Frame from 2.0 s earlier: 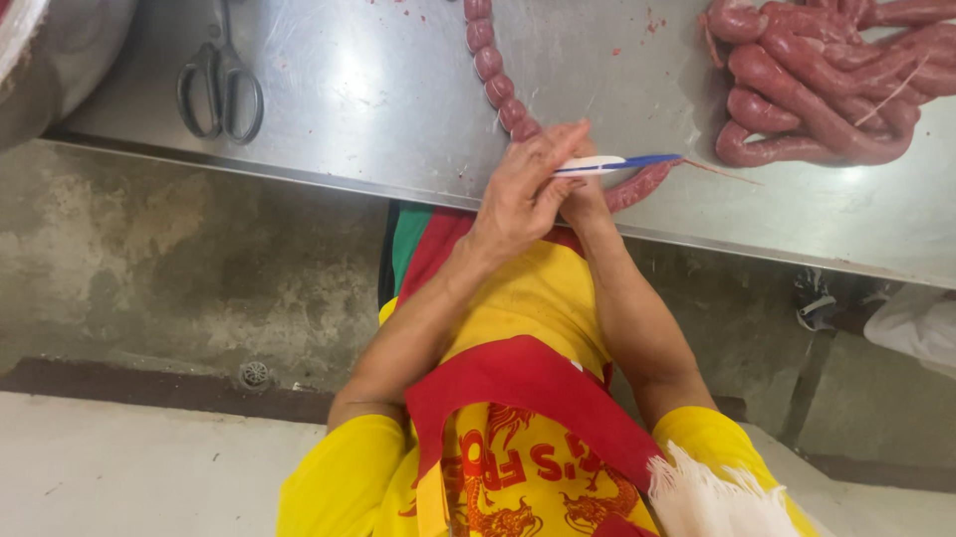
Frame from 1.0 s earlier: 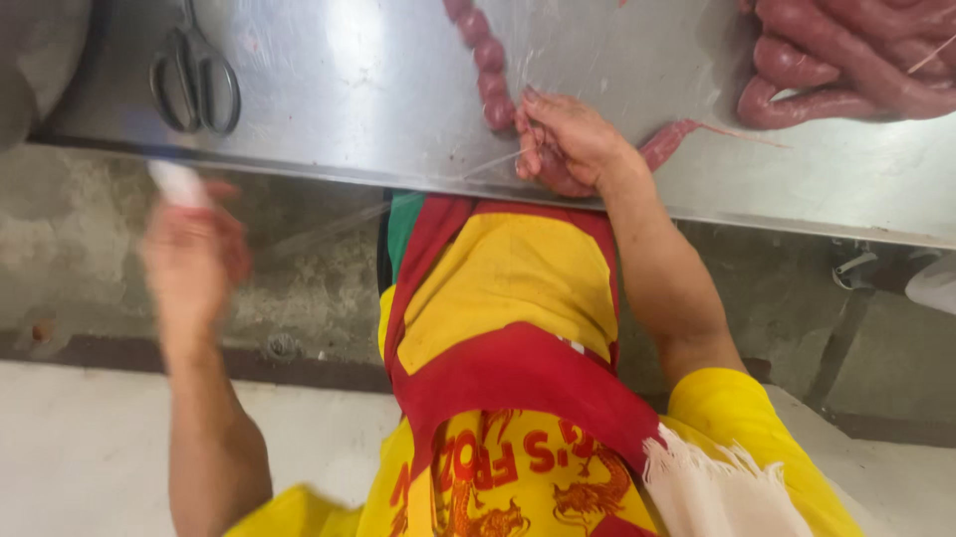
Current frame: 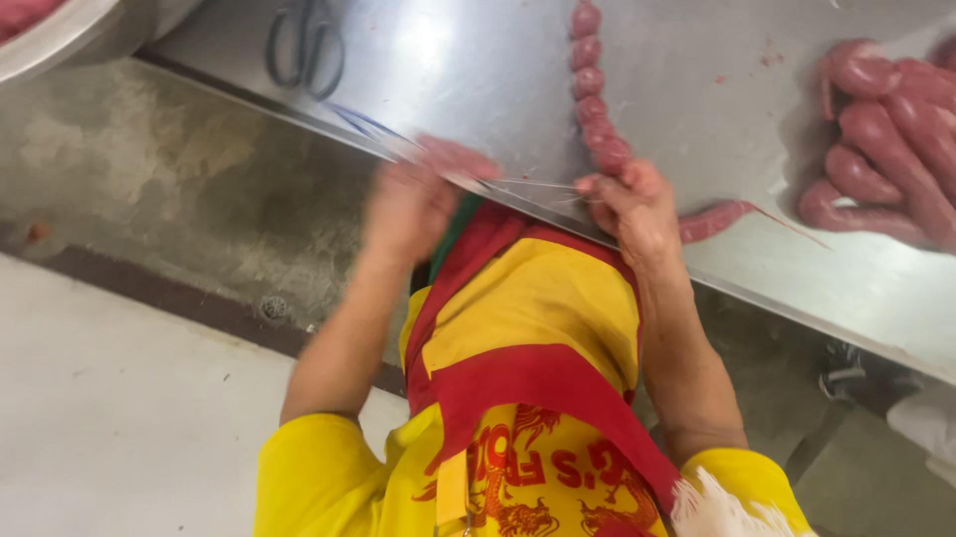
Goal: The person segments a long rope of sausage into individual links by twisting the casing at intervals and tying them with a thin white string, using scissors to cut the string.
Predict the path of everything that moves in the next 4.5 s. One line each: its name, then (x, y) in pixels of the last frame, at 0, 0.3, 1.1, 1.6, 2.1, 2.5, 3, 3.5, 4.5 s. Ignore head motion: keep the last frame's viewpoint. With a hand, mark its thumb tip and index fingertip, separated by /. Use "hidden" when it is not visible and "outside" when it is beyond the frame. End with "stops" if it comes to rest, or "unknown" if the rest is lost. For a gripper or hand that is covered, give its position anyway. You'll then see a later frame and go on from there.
blue and white netting needle: (391, 142) (323, 61) (454, 42) (454, 42) (454, 42) (454, 42) (454, 42) (454, 42) (454, 68)
black-handled scissors: (306, 30) (306, 30) (549, 221) (573, 218) (534, 154) (538, 145) (461, 148) (331, 62) (339, 64)
chain of tied sausage links: (589, 87) (583, 80) (589, 85) (581, 73) (578, 26) (574, 20) (575, 13) (576, 21) hidden
short sausage length with casing tail: (695, 227) (709, 232) (686, 191) (712, 144) stops
thin white string: (535, 188) (544, 167) (530, 146) stops
left hand: (431, 166)/(445, 181) (347, 94)/(347, 83) (532, 259)/(548, 217) (563, 257)/(581, 201) (534, 193)/(542, 153) (540, 179)/(551, 148) (468, 158)/(463, 109) (372, 90)/(360, 47) (443, 115)/(433, 98)
right hand: (600, 183)/(610, 182) (627, 164)/(634, 159) (639, 186)/(625, 170) (666, 170)/(673, 123) (575, 75)/(594, 36) (581, 70)/(585, 44) (571, 66)/(600, 17) (611, 49)/(586, 33) outside

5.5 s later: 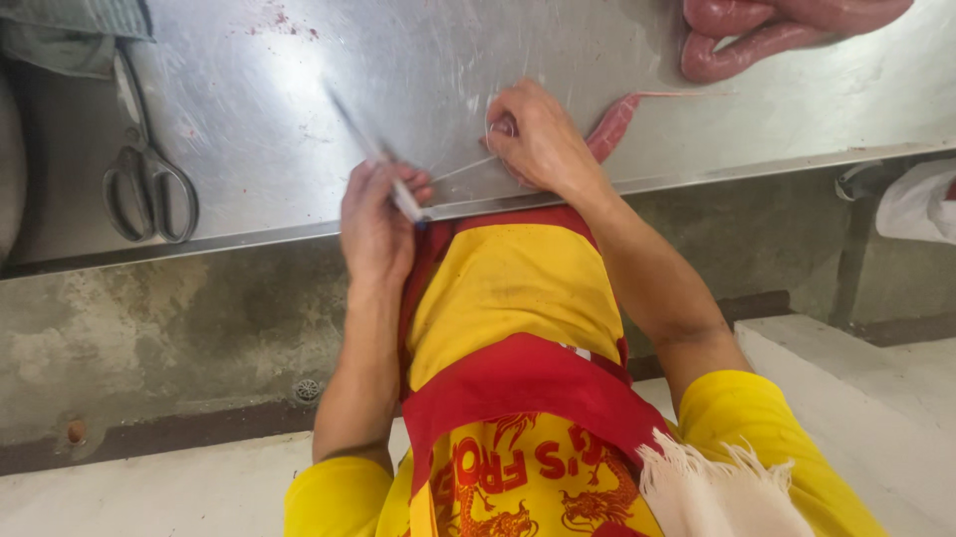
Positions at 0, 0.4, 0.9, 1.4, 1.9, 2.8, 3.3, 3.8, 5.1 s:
blue and white netting needle: (385, 167) (426, 214) (427, 317) (253, 177) (543, 43) (400, 289) (416, 175) (345, 243) (255, 105)
short sausage length with casing tail: (597, 143) (580, 144) (583, 142) (590, 152) (545, 103) (516, 120) (522, 117) (493, 123) (446, 119)
thin white string: (463, 169) (468, 178) (477, 219) hidden hidden (437, 166) (447, 129) (458, 92) hidden
left hand: (386, 169)/(392, 160) (433, 244)/(436, 225) (431, 341)/(451, 293) (354, 185)/(357, 196) (506, 80)/(521, 59) (436, 279)/(431, 259) (417, 229)/(443, 193) (335, 260)/(332, 243) (314, 151)/(300, 111)
right hand: (491, 137)/(502, 118) (491, 157)/(512, 136) (482, 165)/(487, 152) (486, 179)/(503, 139) (444, 136)/(427, 109) (430, 147)/(447, 122) (430, 140)/(444, 135) (479, 75)/(487, 66) (460, 153)/(440, 97)

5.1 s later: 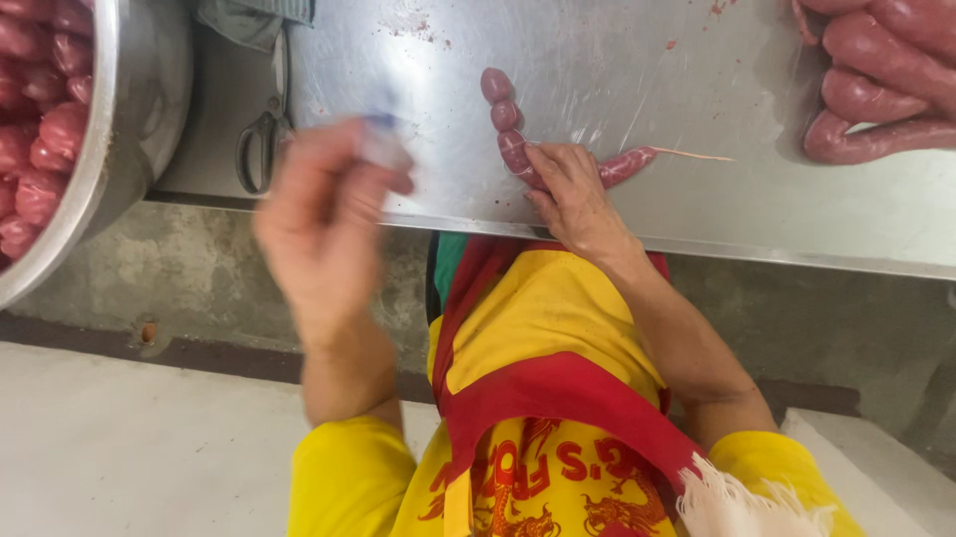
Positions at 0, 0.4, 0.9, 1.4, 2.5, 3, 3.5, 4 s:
blue and white netting needle: (382, 142) (500, 93) (524, 323) hidden (629, 92) (518, 145) (371, 527) (85, 466)
short sausage length with casing tail: (530, 167) (531, 158) (532, 155) (517, 153) (477, 131) (490, 134) (515, 155) (496, 135)
thin white string: hidden hidden (540, 199) hidden hidden hidden (490, 278) (352, 262)
left hand: (421, 187)/(418, 153) (506, 150)/(494, 94) (556, 335)/(558, 322) (276, 509)/(307, 464) (628, 120)/(619, 112) (496, 176)/(490, 120) (394, 526)/(417, 520) (300, 320)/(286, 283)
right hand: (535, 197)/(528, 146) (525, 168)/(523, 149) (513, 166)/(536, 152) (512, 163)/(521, 158) (516, 197)/(516, 157) (511, 196)/(499, 172) (510, 172)/(534, 165) (504, 149)/(512, 142)

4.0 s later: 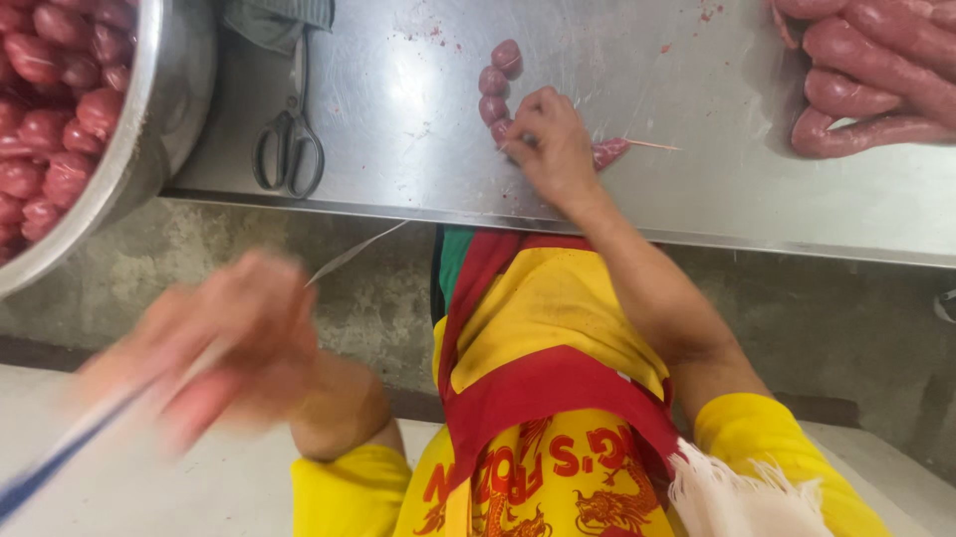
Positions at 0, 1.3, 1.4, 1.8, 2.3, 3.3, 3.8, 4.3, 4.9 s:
blue and white netting needle: (112, 418) (409, 139) (470, 173) (502, 175) (415, 343) (557, 99) (429, 166) (505, 181) (562, 248)
short sausage length with casing tail: (505, 131) (505, 141) (502, 139) (499, 141) (504, 133) (474, 84) (481, 127) (479, 127) (477, 134)
thin white string: (366, 246) (513, 158) (512, 162) (504, 187) (492, 226) (502, 187) (506, 169) (503, 161) (497, 175)
left hand: (319, 291)/(308, 254) (402, 174)/(411, 137) (436, 206)/(447, 175) (498, 181)/(500, 153) (463, 356)/(480, 326) (545, 115)/(529, 102) (447, 167)/(437, 149) (476, 199)/(498, 162) (554, 264)/(569, 237)
right hand: (511, 147)/(519, 140) (538, 197)/(536, 162) (532, 193)/(529, 166) (514, 189)/(523, 161) (517, 173)/(520, 157) (532, 190)/(521, 155) (526, 205)/(520, 168) (525, 209)/(518, 187) (540, 194)/(536, 153)

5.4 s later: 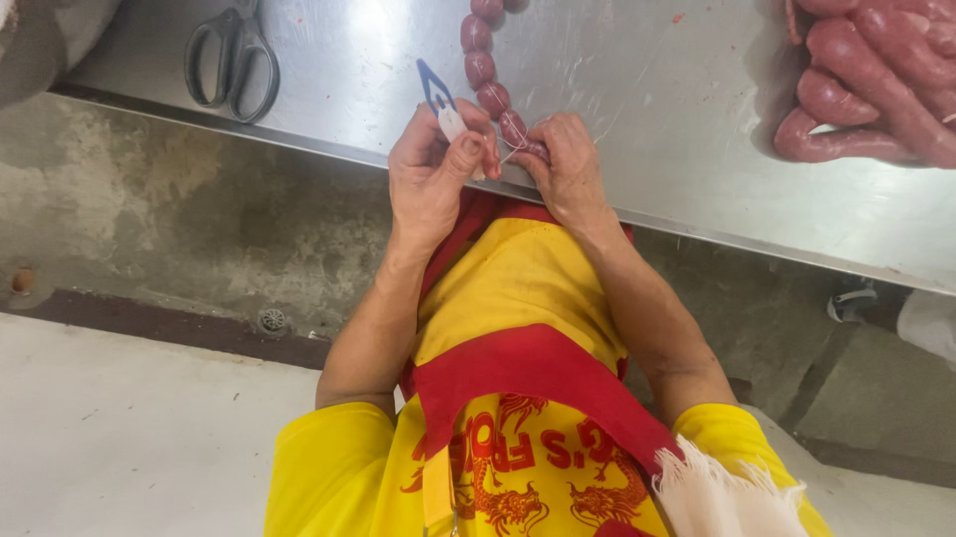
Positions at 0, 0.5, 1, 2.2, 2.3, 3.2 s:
blue and white netting needle: (445, 113) (672, 319) (797, 435) (324, 54) (331, 57) (538, 141)
short sausage length with casing tail: (487, 87) (486, 82) (481, 70) (508, 70) stops
thin white string: (511, 152) (543, 193) (580, 207) (470, 147) (480, 142) hidden
left hand: (475, 144)/(479, 124) (643, 327)/(656, 299) (726, 418)/(767, 395) (349, 71)/(357, 69) (356, 71)/(364, 65) (548, 155)/(549, 162)
right hand: (513, 160)/(530, 133) (524, 140)/(535, 139) (549, 122)/(551, 101) unknown

